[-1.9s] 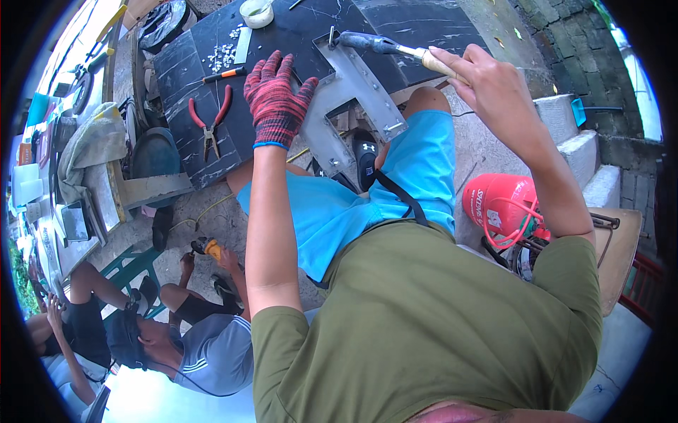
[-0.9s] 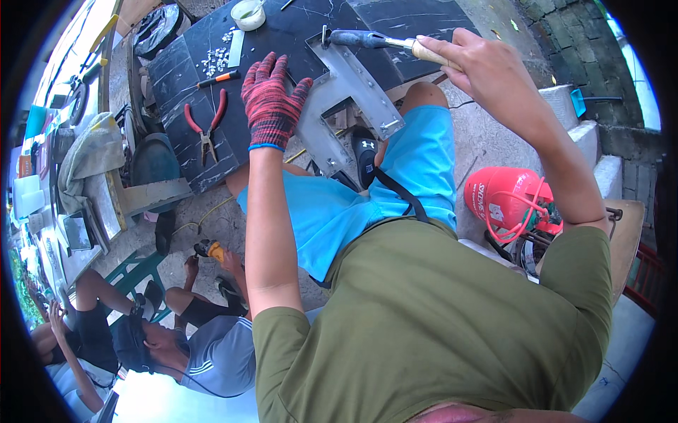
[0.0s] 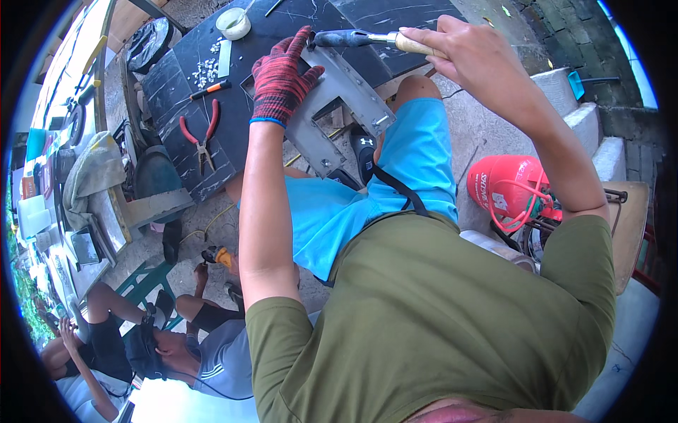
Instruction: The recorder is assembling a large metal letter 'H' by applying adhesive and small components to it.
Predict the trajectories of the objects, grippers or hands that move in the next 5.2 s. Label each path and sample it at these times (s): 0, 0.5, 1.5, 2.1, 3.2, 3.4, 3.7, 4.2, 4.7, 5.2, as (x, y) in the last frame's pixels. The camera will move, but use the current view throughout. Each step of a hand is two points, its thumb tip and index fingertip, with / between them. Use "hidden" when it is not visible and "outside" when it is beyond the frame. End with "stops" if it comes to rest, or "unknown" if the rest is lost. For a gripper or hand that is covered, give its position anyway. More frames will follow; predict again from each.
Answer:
soldering iron with wooden handle: (376, 38) (374, 37) (370, 37) (370, 41) (371, 38) (369, 39) (368, 39) (365, 38) (373, 36) (464, 14)
right hand: (439, 55)/(410, 31) (433, 54)/(404, 26) (428, 58)/(403, 37) (430, 59)/(397, 32) (426, 59)/(401, 35) (429, 58)/(407, 34) (424, 57)/(403, 33) (424, 55)/(404, 33) (433, 56)/(411, 32) (462, 29)/outside

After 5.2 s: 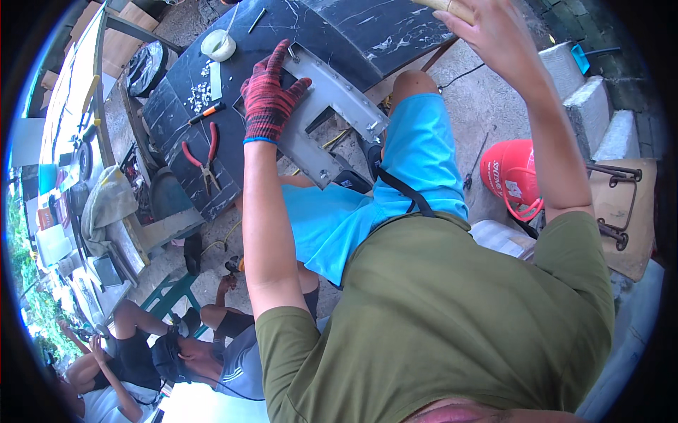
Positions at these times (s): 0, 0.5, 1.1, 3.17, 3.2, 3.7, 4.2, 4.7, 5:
soldering iron with wooden handle: (436, 4) outside (388, 6) outside stops
large metal letter H: (317, 100) (314, 105) (311, 111) (305, 114) (305, 113) stops
thin flat applicator stick: (231, 23) (231, 23) (231, 23) (231, 23) (231, 23) (231, 23) (235, 25) (237, 27) (245, 17)
left hand: (306, 83)/(287, 42) (288, 74)/(271, 49) (281, 52)/(276, 51) (266, 154)/(258, 145) (268, 154)/(262, 146) (269, 159)/(264, 149) (244, 140)/(232, 133) stops
right hand: (440, 20)/outside (396, 0)/outside (381, 8)/outside (335, 71)/(330, 66) (336, 71)/(331, 67) (334, 67)/(330, 60) (235, 23)/(247, 15) (235, 18)/(238, 21) (250, 5)/(251, 9)

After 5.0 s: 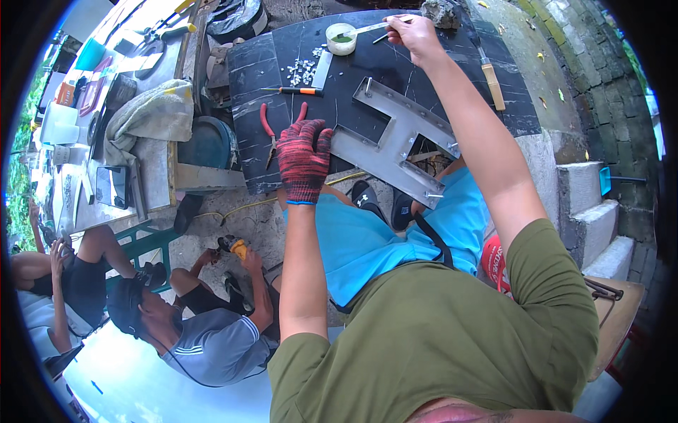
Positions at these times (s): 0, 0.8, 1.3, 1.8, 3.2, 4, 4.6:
thin flat applicator stick: (378, 26) (399, 89) (381, 92) (375, 93) (368, 24) (418, 50) (386, 83)
right hand: (387, 18)/(384, 22) (416, 84)/(412, 82) (395, 94)/(393, 86) (388, 94)/(384, 87) (372, 14)/(376, 13) (439, 40)/(433, 44) (393, 76)/(394, 74)

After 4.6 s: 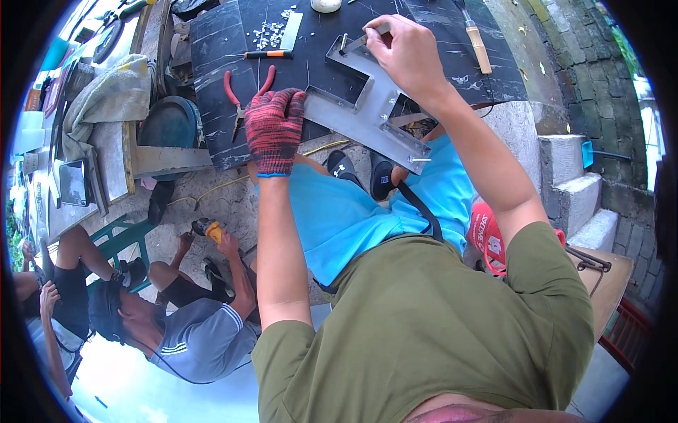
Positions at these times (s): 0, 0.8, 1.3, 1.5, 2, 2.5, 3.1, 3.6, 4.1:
thin flat applicator stick: (363, 39) (349, 6) outside outside stops
small solder piece: hidden hidden hidden hidden hidden hidden hidden (259, 40) (280, 18)
right hand: (370, 32)/(371, 30) (339, 25)/(348, 22) outside outside outside (274, 31)/(267, 30) (274, 36)/(269, 35) (273, 42)/(265, 38) (278, 22)/(277, 14)

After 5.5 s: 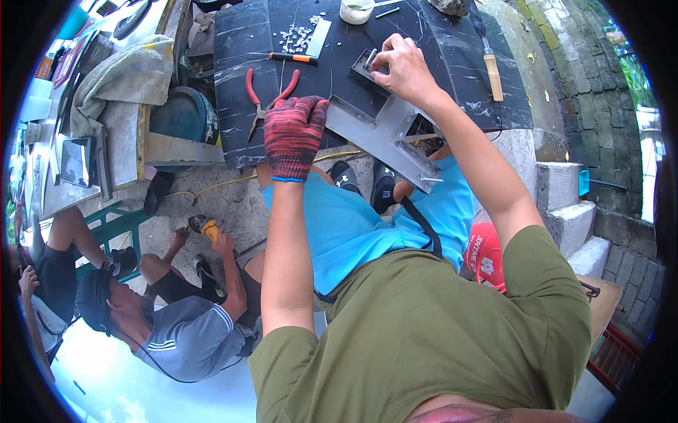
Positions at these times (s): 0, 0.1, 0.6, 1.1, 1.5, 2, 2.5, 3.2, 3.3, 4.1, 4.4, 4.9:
soldering iron with wooden handle: (487, 50) (487, 50) (487, 50) (487, 50) (487, 50) (487, 50) (487, 50) (480, 48) (482, 47) (508, 86) (464, 99) (439, 89)
left hand: (322, 106)/(319, 101) (324, 105)/(319, 101) (323, 106)/(319, 101) (324, 105)/(319, 101) (326, 105)/(319, 101) (321, 107)/(320, 102) (324, 106)/(319, 102) (318, 106)/(313, 102) (319, 106)/(314, 101) (329, 94)/(332, 69) (338, 97)/(343, 86) (338, 96)/(345, 85)
right hand: (377, 75)/(376, 69) (376, 75)/(376, 69) (374, 75)/(375, 68) (372, 73)/(373, 67) (371, 71)/(374, 65) (369, 73)/(374, 66) (380, 65)/(387, 58) (478, 71)/(489, 69) (476, 74)/(485, 72) (546, 137)/(548, 99) (508, 140)/(498, 104) (489, 125)/(471, 91)

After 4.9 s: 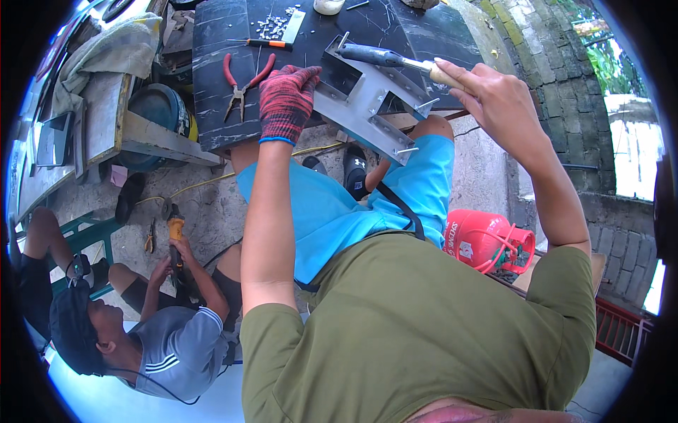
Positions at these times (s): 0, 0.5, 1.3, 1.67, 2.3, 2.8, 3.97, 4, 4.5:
soldering iron with wooden handle: (410, 63) (404, 61) (394, 61) stops
right hand: (458, 92)/(440, 61) (456, 89)/(435, 57) (448, 86)/(430, 54) (450, 89)/(432, 56) (454, 85)/(436, 52) (449, 82)/(431, 53) (449, 92)/(429, 59) (449, 91)/(429, 59) (450, 85)/(433, 55)

